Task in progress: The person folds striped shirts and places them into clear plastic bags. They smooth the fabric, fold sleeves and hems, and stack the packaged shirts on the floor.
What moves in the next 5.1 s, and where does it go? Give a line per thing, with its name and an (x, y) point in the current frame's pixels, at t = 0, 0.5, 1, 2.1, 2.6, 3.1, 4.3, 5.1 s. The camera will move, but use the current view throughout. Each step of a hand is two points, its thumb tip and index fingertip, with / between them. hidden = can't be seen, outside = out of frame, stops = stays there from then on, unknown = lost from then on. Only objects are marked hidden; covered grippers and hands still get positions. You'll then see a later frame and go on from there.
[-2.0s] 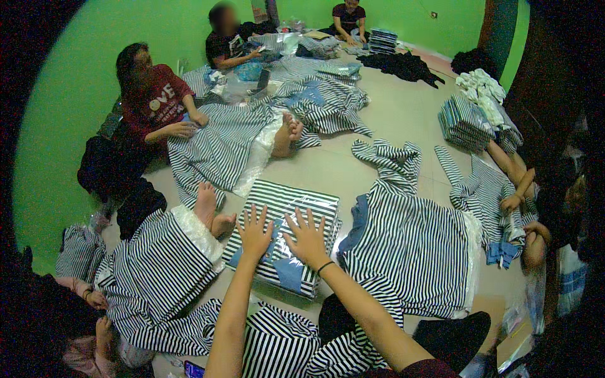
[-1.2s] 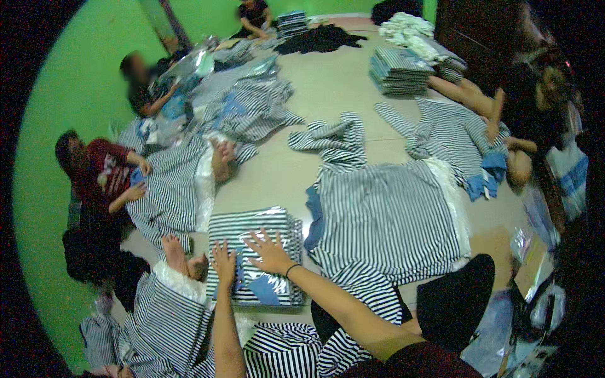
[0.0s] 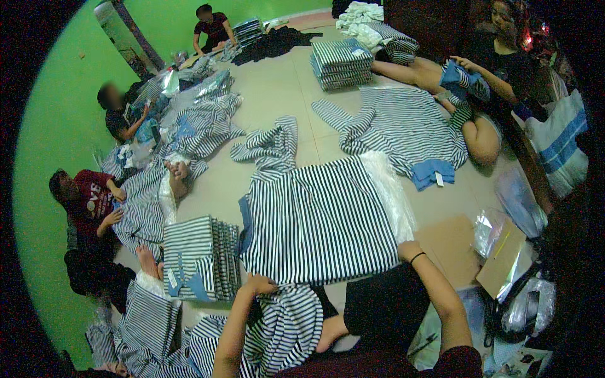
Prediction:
striped shirt with blue collar and white lace hem: (323, 222) (316, 215) (307, 201) (305, 195) (310, 185) (312, 182) (303, 251) (303, 251)
left hand: (276, 290)/(273, 287) (256, 192)/(251, 189) (234, 186)/(235, 188) (295, 183)/(287, 172) (300, 203)/(293, 188) (273, 223)/(264, 211) (363, 295)/(356, 287) (365, 294)/(354, 282)
right hand: (400, 250)/(400, 251) (360, 171)/(360, 165) (379, 156)/(380, 156) (353, 205)/(353, 187) (370, 204)/(375, 185) (362, 174)/(364, 160) (425, 252)/(433, 239) (456, 244)/(457, 245)

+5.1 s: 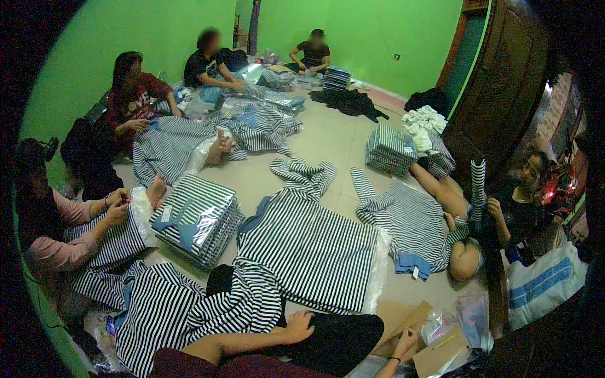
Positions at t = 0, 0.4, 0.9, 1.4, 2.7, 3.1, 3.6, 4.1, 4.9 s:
striped shirt with blue collar and white lace hem: (310, 253) (310, 253) (310, 253) (310, 253) (267, 251) (308, 244) (309, 254) (328, 249) (328, 249)
brown cardboard sheet: (402, 323) (410, 326) (377, 311) (341, 297) (333, 223) (296, 244) (294, 245) (290, 234) (290, 238)
left hand: (316, 327)/(311, 314) (393, 331)/(393, 327) (365, 302)/(362, 300) (316, 278)/(315, 267) (260, 282)/(258, 274) (241, 255)/(238, 252) (247, 254)/(239, 254) (260, 228)/(259, 221) (253, 250)/(275, 230)
right hand: (406, 327)/(406, 329) (397, 335)/(399, 337) outside (366, 334)/(386, 329) (362, 256)/(362, 252) (320, 263)/(321, 261) (319, 263)/(334, 254) (263, 251)/(272, 232) (268, 248)/(275, 235)

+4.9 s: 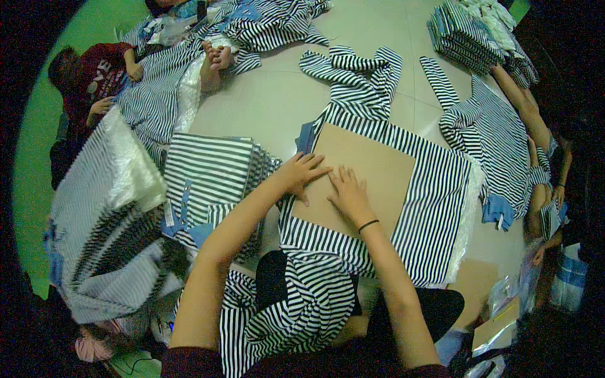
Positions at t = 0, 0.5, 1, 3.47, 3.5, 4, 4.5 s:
striped shirt with blue collar and white lace hem: (411, 203) (405, 215) (412, 219) (397, 206) (399, 206) (399, 202) (390, 206)
brown cardboard sheet: (354, 184) (356, 184) (357, 181) (357, 152) stops
left hand: (303, 205)/(329, 169) (304, 199)/(330, 165) (301, 198)/(327, 165) (303, 184)/(307, 179) (303, 184)/(307, 179) (298, 183)/(299, 180) (330, 189)/(326, 170)
right hand: (325, 201)/(331, 177) (342, 327)/(345, 320) (347, 260)/(337, 262) (436, 232)/(444, 229) (435, 231)/(443, 228) (457, 224)/(470, 207) (423, 226)/(437, 206)

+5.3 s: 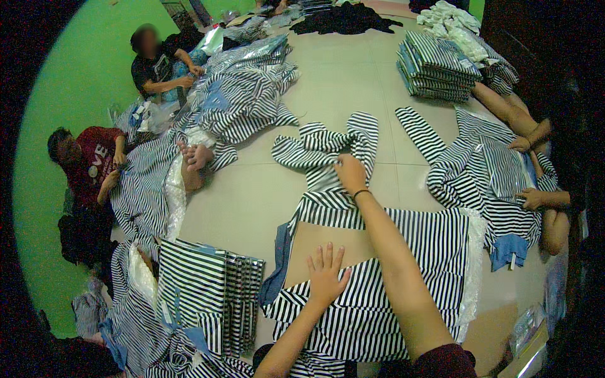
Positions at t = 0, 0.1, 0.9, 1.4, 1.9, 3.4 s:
striped shirt with blue collar and white lace hem: (364, 283) (370, 283) (378, 286) (382, 289) (380, 290) (378, 336)
right hand: (335, 164)/(339, 163) (343, 143)/(343, 144) (455, 226)/(452, 224) (462, 252)/(461, 238) (449, 257)/(462, 235) outside

